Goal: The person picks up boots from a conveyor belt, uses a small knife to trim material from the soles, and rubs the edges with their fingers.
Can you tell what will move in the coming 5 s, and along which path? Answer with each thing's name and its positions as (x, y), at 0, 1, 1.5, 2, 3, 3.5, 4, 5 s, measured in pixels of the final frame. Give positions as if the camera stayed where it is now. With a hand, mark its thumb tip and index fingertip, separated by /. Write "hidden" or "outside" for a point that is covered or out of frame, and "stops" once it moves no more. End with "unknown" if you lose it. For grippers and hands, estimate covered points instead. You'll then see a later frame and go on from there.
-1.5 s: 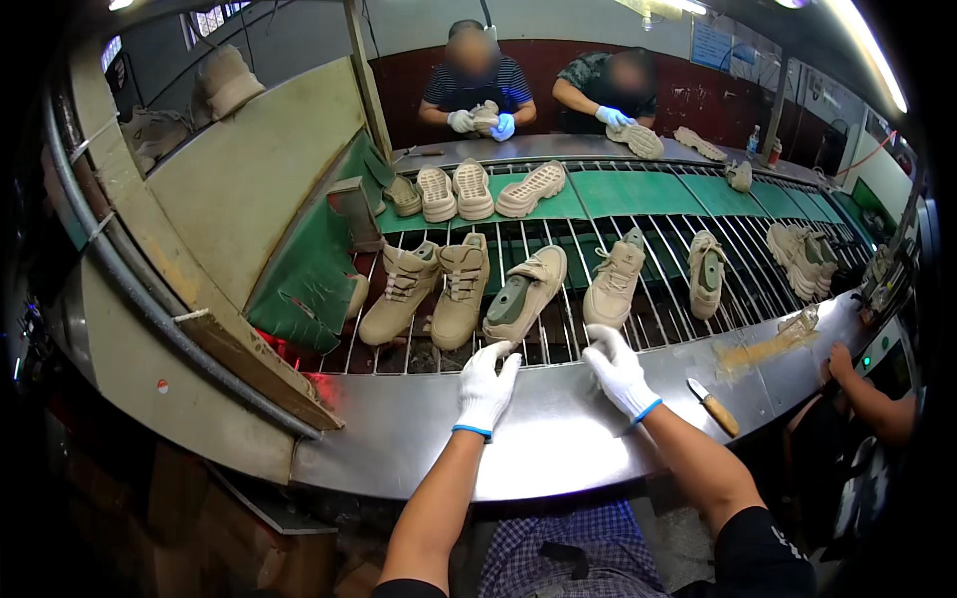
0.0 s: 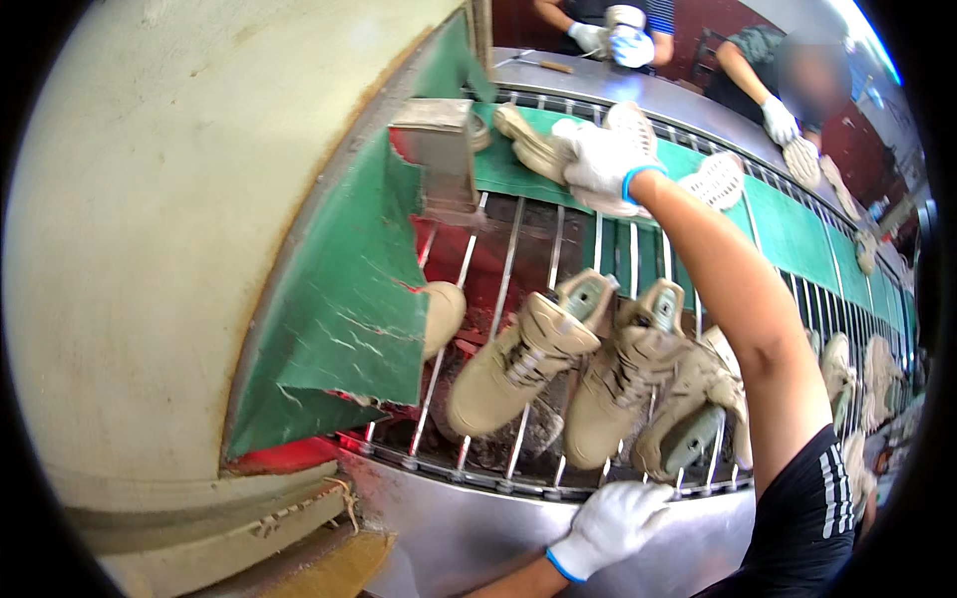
dark tan rubber sole: (534, 145) (500, 588) (504, 552) (484, 589) stops
pale beige chunky sole: (606, 190) (792, 425) (817, 360) (632, 572) (592, 559) (596, 579) outside (567, 530)
beige laced boot upper: (778, 403) (778, 403) (778, 403) (778, 403) (777, 391) (818, 406) hidden (673, 575)
left hand: (668, 511)/(667, 488) (471, 558)/(474, 526) (479, 522)/(465, 486) (574, 551)/(557, 526) (556, 559)/(545, 533) (573, 565)/(557, 547) outside (574, 473)/(542, 424)
right hand: (572, 175)/(570, 167) (690, 488)/(727, 461) (839, 350)/(853, 324) (654, 558)/(666, 547) (713, 424)/(762, 391) (826, 402)/(830, 389) unknown

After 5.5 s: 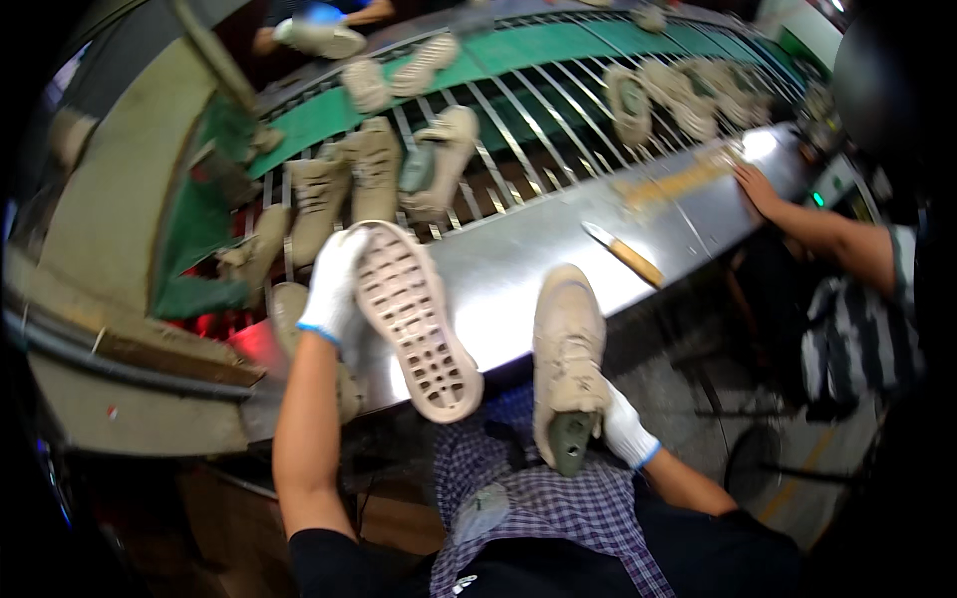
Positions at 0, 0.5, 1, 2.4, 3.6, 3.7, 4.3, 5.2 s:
pale beige chunky sole: (416, 321) (445, 355) (525, 392) (524, 377) (525, 380) (524, 380) (538, 390) (477, 368)
beige laced boot upper: (570, 368) (560, 362) (581, 406) (564, 424) (573, 411) (569, 415) (575, 425) (534, 403)
left hand: (363, 231)/(375, 232) (395, 273)/(406, 265) (516, 357)/(518, 311) (536, 433)/(528, 351) (531, 412)/(529, 360) (529, 418)/(529, 364) (539, 425)/(538, 366) (446, 394)/(449, 353)
right hand: (599, 383)/(580, 373) (588, 343)/(544, 350) (624, 372)/(561, 383) (581, 409)/(539, 407) (580, 403)/(558, 391) (581, 399)/(558, 388) (588, 407)/(564, 397) (533, 370)/(504, 370)

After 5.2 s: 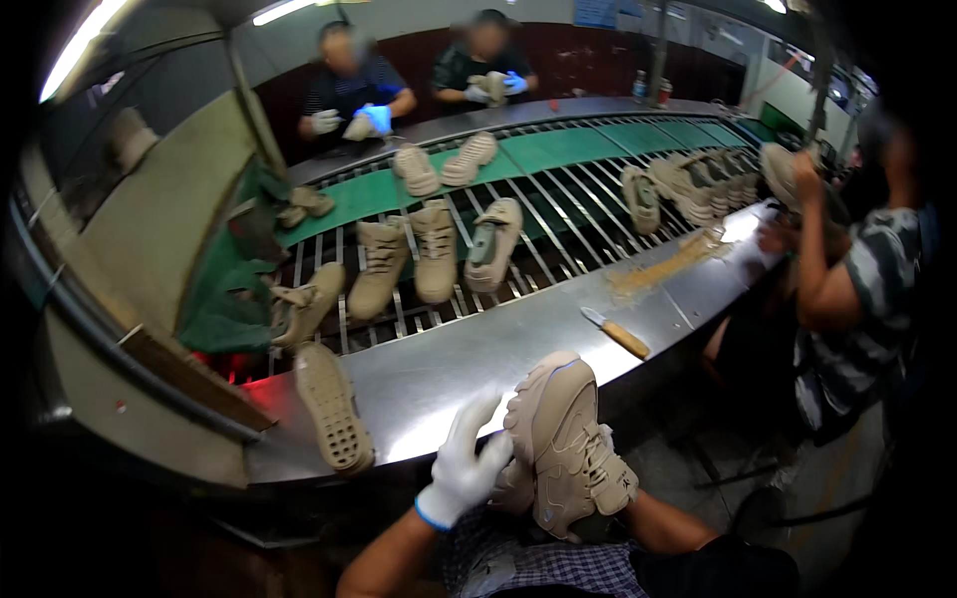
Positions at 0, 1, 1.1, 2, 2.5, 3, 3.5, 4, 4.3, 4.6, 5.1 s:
pale beige chunky sole: (522, 426) (543, 452) (546, 448) (563, 455) (574, 468) (560, 459) (571, 451) (562, 461) (551, 445) (545, 417) (558, 479)
beige laced boot upper: (576, 453) (528, 507) (535, 505) (536, 504) (532, 503) (536, 502) (533, 489) (538, 512) (536, 505) (543, 491) (514, 439)
left hand: (511, 435)/(514, 401) (496, 474)/(489, 414) (505, 473)/(497, 413) (527, 420)/(518, 408) (519, 400)/(509, 411) (519, 398)/(509, 412) (461, 383)/(490, 381) (479, 408)/(487, 391) (480, 420)/(477, 384) (459, 408)/(485, 394) (490, 398)/(512, 402)
right hand: (571, 429)/(540, 433) (603, 523)/(579, 481) (589, 494)/(573, 451) (583, 497)/(567, 434) (551, 442)/(541, 409) (567, 483)/(546, 436) (543, 473)/(534, 405) (532, 493)/(513, 430) (570, 510)/(554, 458) (543, 479)/(546, 367) (580, 521)/(556, 469)

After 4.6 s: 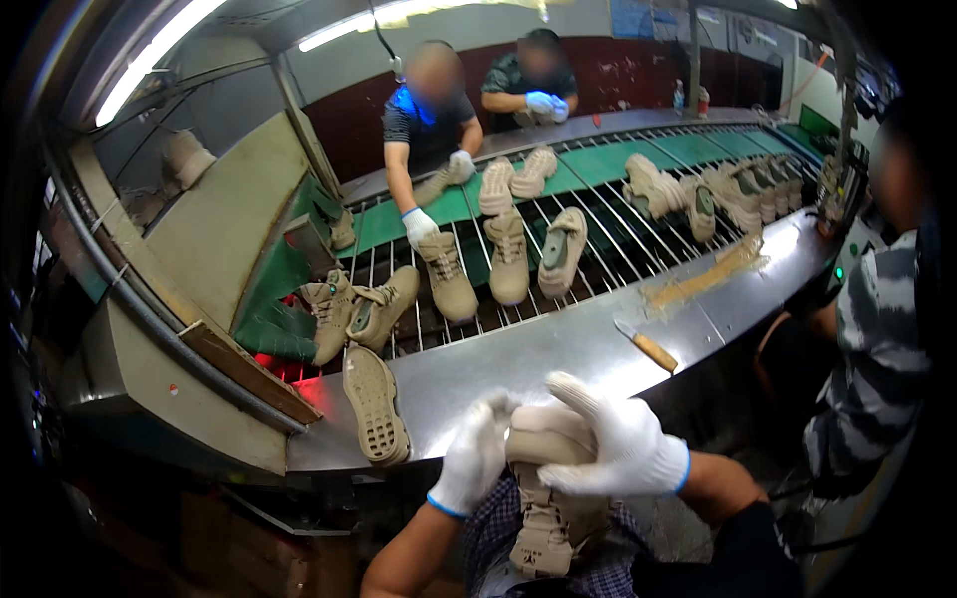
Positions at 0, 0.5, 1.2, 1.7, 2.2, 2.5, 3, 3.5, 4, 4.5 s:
pale beige chunky sole: (561, 425) (576, 484) (603, 528) (581, 521) (580, 492) (580, 486) (584, 499) (585, 500) (596, 511) (596, 484)
beige laced boot upper: (553, 493) (537, 444) (568, 482) (556, 463) (555, 452) (558, 452) (563, 467) (568, 476) (569, 484) (572, 461)
left hand: (484, 413)/(511, 401) (515, 405)/(538, 409) (550, 416)/(563, 426) (569, 554)/(557, 503) (590, 516)/(552, 472) (585, 513)/(550, 469) (586, 521)/(548, 474) (580, 547)/(550, 489) (576, 552)/(549, 492) (542, 481)/(527, 418)
right hand: (549, 481)/(557, 378) (593, 526)/(578, 475) (602, 567)/(604, 548) (592, 548)/(586, 495) (585, 524)/(583, 456) (590, 516)/(582, 451) (585, 512)/(593, 468) (587, 496)/(583, 461) (609, 507)/(570, 460) (607, 520)/(580, 480)

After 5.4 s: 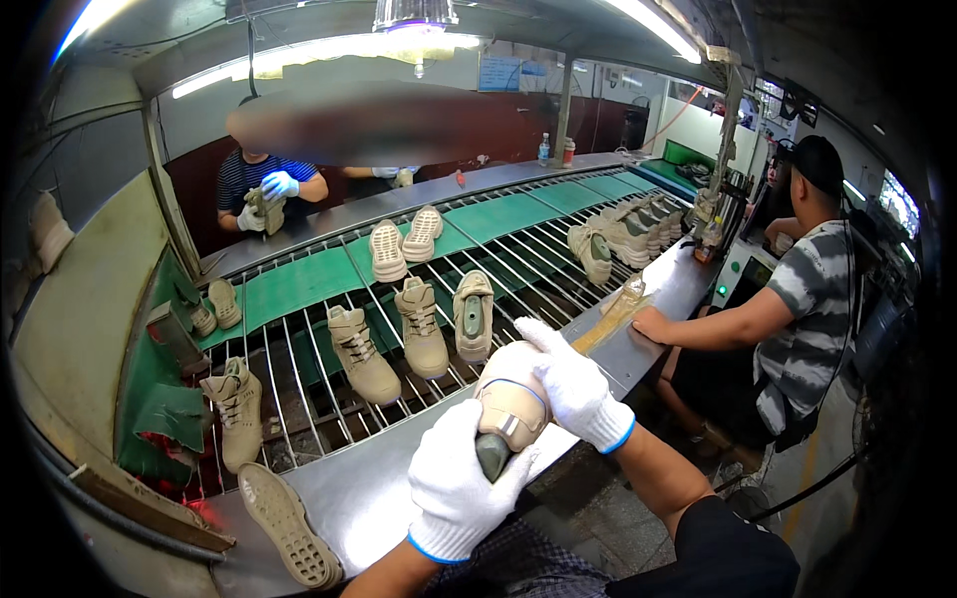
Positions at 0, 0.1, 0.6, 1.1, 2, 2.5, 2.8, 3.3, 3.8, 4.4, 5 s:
pale beige chunky sole: (516, 369) (507, 372) (513, 410) (376, 433) (430, 441) (434, 443) (433, 440) (434, 442) (429, 443) (424, 445) (417, 450)
beige laced boot upper: (508, 416) (503, 422) (515, 461) (362, 486) (426, 490) (428, 501) (426, 498) (419, 502) (413, 501) (414, 499) (421, 503)
small wooden-handled knife: hidden hidden hidden (568, 425) (467, 460) (466, 466) (476, 475) (448, 483) (454, 508) (476, 507) (445, 416)
left hand: (527, 454)/(475, 404) (527, 459)/(475, 410) (557, 489)/(511, 451) (360, 497)/(307, 471) (437, 515)/(392, 458) (434, 501)/(390, 459) (437, 495)/(388, 439) (434, 497)/(391, 441) (428, 501)/(385, 446) (427, 499)/(385, 444) (432, 495)/(393, 442)
right hand: (538, 363)/(527, 324) (525, 372)/(517, 327) (514, 419)/(512, 383) (530, 411)/(518, 388) (468, 474)/(483, 456) (462, 480)/(482, 464) (475, 490)/(483, 482) (447, 494)/(445, 481) (421, 495)/(425, 505) (445, 492)/(443, 497) (430, 462)/(429, 420)

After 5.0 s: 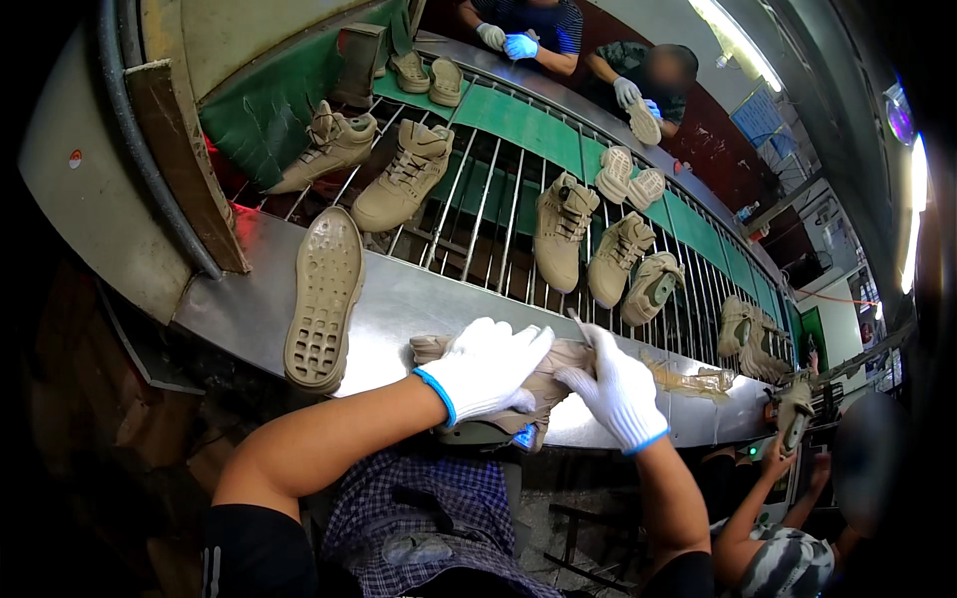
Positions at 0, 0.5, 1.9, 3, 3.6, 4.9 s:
pale beige chunky sole: (556, 356) (538, 353) (653, 312) (516, 337) (505, 328) (496, 320)
beige laced boot upper: (511, 402) (503, 395) (609, 351) (485, 370) (485, 379) (486, 364)
small wooden-handled knife: (592, 347) (551, 315) (642, 412) (642, 412) (555, 402) (499, 401)
left hand: (528, 404)/(540, 330) (517, 399)/(537, 330) (603, 404)/(626, 337) (471, 360)/(497, 311) (464, 388)/(461, 321) (450, 374)/(455, 307)
right hand: (558, 375)/(589, 340) (539, 338)/(565, 327) (641, 343)/(666, 307) (552, 366)/(576, 338) (551, 417)/(557, 390) (463, 375)/(470, 386)

